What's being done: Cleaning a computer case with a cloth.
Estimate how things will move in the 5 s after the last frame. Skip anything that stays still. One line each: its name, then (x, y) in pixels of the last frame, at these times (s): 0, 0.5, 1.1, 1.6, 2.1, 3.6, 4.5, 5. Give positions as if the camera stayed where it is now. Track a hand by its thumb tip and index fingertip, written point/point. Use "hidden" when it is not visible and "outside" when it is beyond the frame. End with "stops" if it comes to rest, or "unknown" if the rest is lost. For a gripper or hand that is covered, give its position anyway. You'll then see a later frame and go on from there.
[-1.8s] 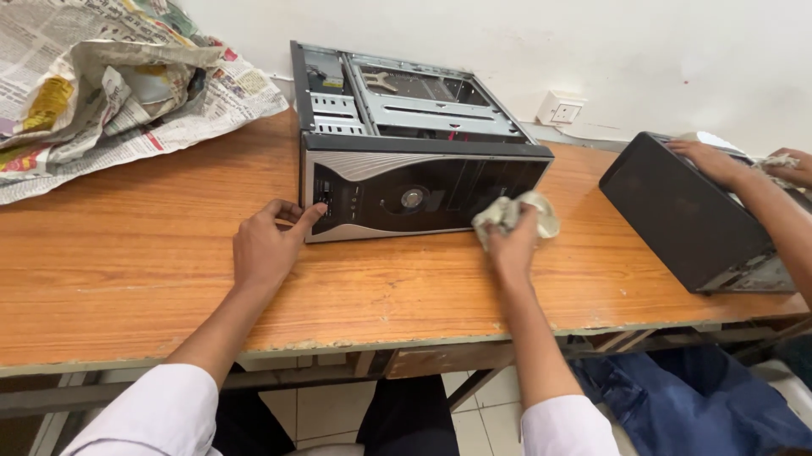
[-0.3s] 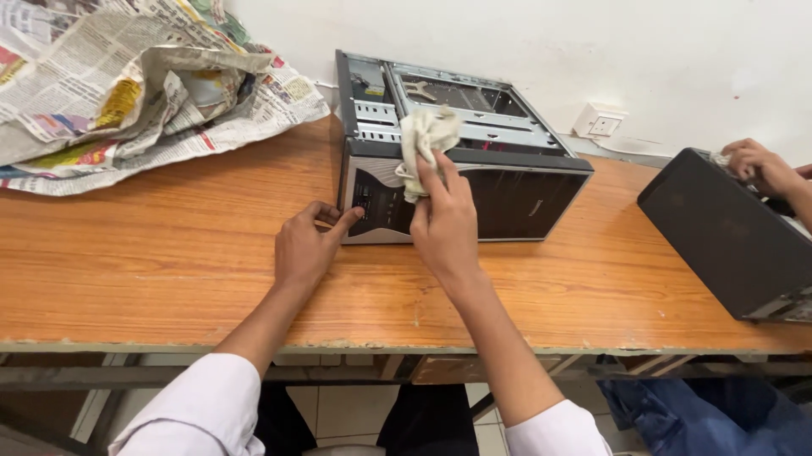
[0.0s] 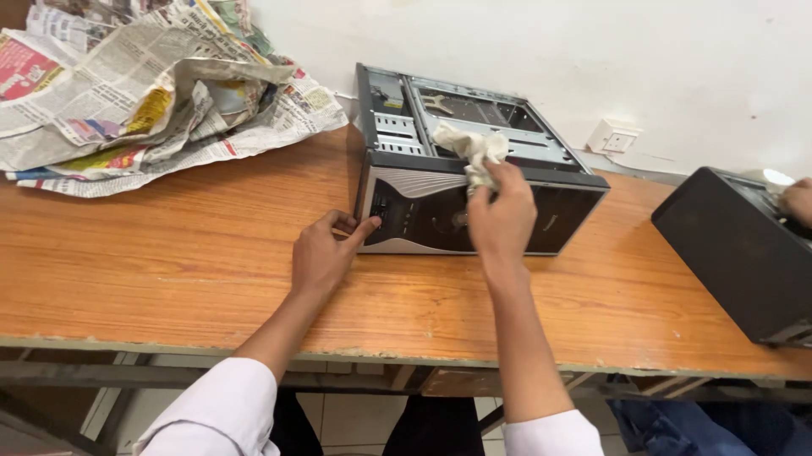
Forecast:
off-white cleaning cloth: (476, 155) (394, 136) (411, 165) (598, 189) (595, 198) (425, 142) (504, 224) (492, 220)
open black computer case with silver trim: (467, 165) (472, 166) (481, 170) (473, 171) (480, 165) (495, 165) (497, 176) (491, 201)
left hand: (379, 221)/(355, 234) (376, 222)/(355, 233) (374, 219)/(349, 216) (371, 214)/(351, 211) (378, 220)/(360, 216) (417, 143)/(384, 117) (492, 225)/(462, 192) (473, 223)/(472, 210)
right hand: (487, 181)/(489, 160) (384, 171)/(384, 146) (422, 214)/(416, 174) (590, 224)/(608, 202) (552, 237)/(587, 208) (593, 203)/(573, 204) (629, 206)/(606, 190) (619, 207)/(612, 221)

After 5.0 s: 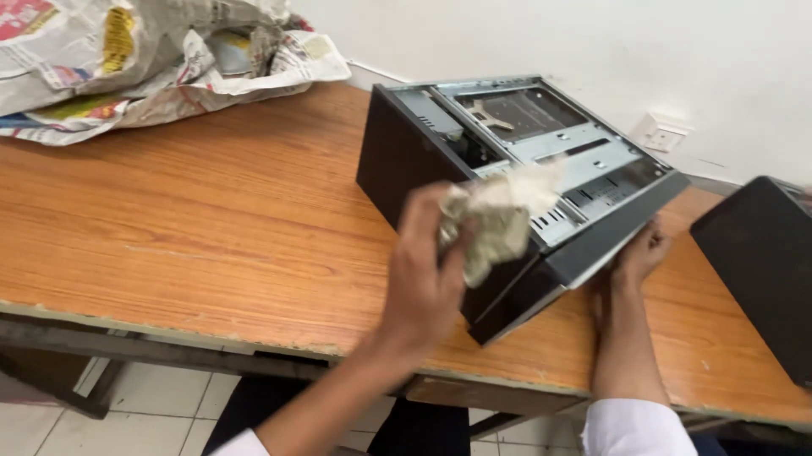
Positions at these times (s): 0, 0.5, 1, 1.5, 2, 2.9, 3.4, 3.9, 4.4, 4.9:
off-white cleaning cloth: (497, 218) (533, 173) (466, 161) (481, 210) (430, 205) (499, 215) (456, 214) (419, 209) (479, 184) (549, 224)
left hand: (474, 220)/(477, 205) (536, 165)/(531, 167) (462, 213)/(481, 187) (466, 223)/(472, 192) (443, 228)/(426, 196) (481, 236)/(477, 207) (470, 210)/(439, 194) (425, 219)/(413, 200) (478, 212)/(455, 192) (538, 259)/(550, 227)
right hand: (658, 216)/(648, 231) (647, 241)/(637, 229) (649, 241)/(626, 228) (646, 241)/(622, 232) stops

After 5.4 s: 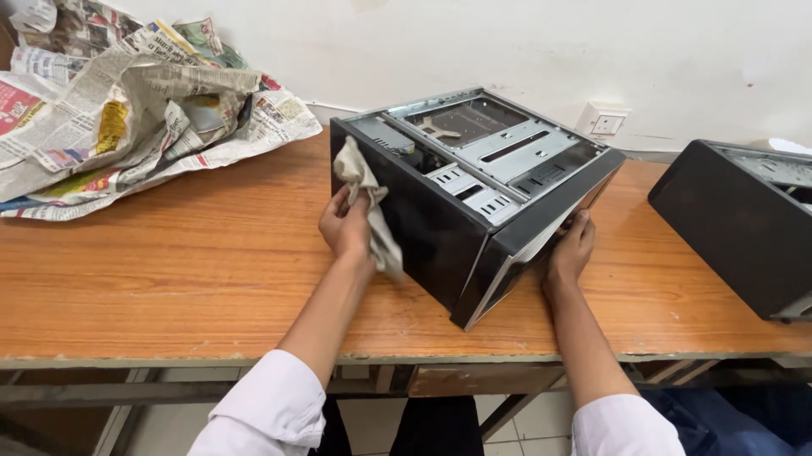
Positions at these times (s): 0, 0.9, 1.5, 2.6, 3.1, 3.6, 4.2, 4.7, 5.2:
off-white cleaning cloth: (365, 200) (374, 177) (366, 202) (383, 192) (337, 192) (418, 209) (401, 177) (357, 147) (396, 168)
open black computer case with silver trim: (469, 196) (473, 195) (474, 193) (446, 188) (455, 191) (460, 190) (464, 192) stops
left hand: (363, 190)/(350, 188) (383, 198)/(354, 171) (383, 227)/(358, 195) (388, 231)/(380, 187) (348, 196)/(330, 179) (421, 235)/(437, 191) (431, 193)/(440, 163) (406, 154)/(408, 146) (435, 177)/(440, 164)

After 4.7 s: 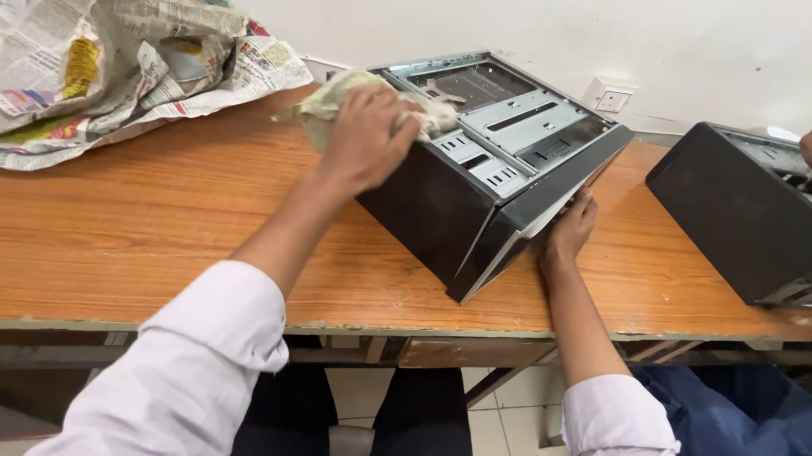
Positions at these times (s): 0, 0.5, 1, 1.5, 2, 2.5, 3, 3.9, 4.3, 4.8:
off-white cleaning cloth: (362, 105) (404, 131) (429, 149) (451, 161) (437, 153) (406, 137) (420, 116) (417, 118) (452, 133) (453, 138)
left hand: (414, 116)/(416, 108) (447, 143)/(450, 130) (499, 183)/(502, 167) (494, 165)/(498, 169) (490, 200)/(480, 166) (477, 163)/(475, 155) (448, 125)/(435, 117) (461, 130)/(455, 131) (471, 152)/(470, 128) (491, 146)/(483, 155)
right hand: (587, 191)/(571, 186) (588, 192)/(572, 187) (589, 190)/(572, 185) (594, 184)/(566, 177) (593, 181)/(569, 169) (591, 180)/(568, 169) (589, 178)/(565, 173) (594, 179)/(568, 174) stops

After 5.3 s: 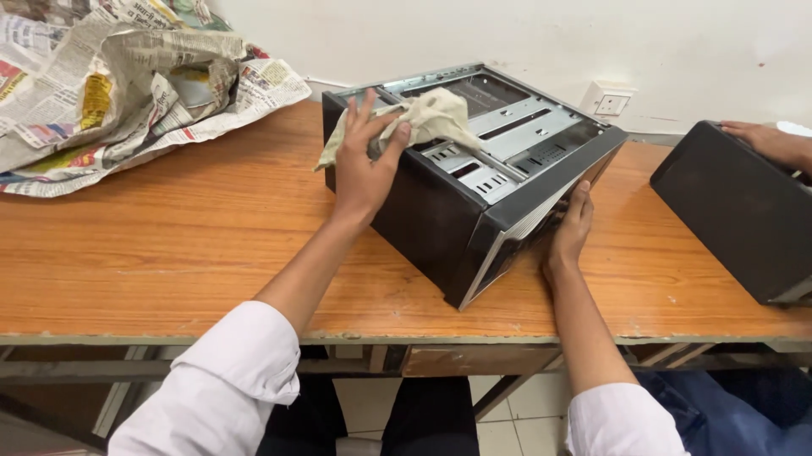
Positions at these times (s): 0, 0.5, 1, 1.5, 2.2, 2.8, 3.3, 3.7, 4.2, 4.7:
off-white cleaning cloth: (409, 124) (414, 159) (374, 146) (389, 147) (446, 188) (458, 195) (512, 231) (519, 235) (514, 229) (422, 221)
left hand: (410, 129)/(407, 119) (406, 150)/(396, 147) (396, 164)/(357, 120) (390, 162)/(385, 114) (451, 217)/(456, 174) (465, 204)/(462, 175) (477, 206)/(482, 180) (532, 228)/(528, 202) (518, 259)/(527, 226) (401, 236)/(422, 206)

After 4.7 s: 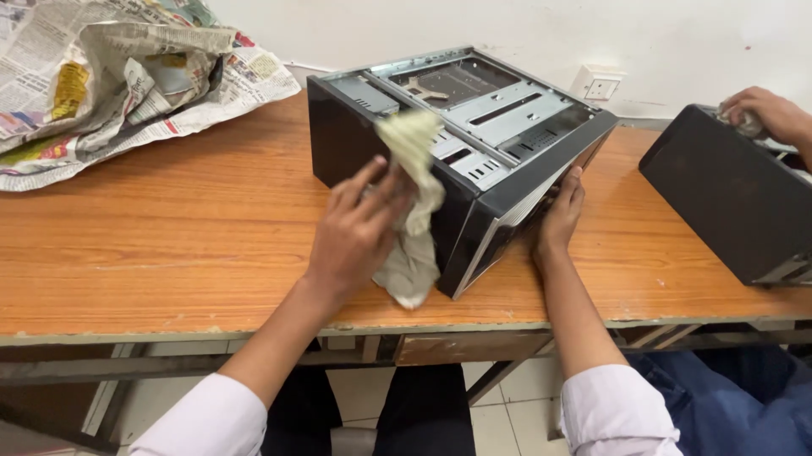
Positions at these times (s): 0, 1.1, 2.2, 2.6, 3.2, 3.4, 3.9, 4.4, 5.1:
off-white cleaning cloth: (411, 209) (350, 181) (351, 166) (345, 113) (434, 171) (425, 137) (439, 149) (452, 122) (452, 110)
left hand: (389, 225)/(410, 194) (352, 150)/(323, 142) (365, 126)/(323, 118) (345, 78)/(303, 63) (449, 118)/(439, 145) (405, 40)/(415, 69) (449, 78)/(407, 43) (451, 137)/(455, 124) (444, 136)/(476, 123)

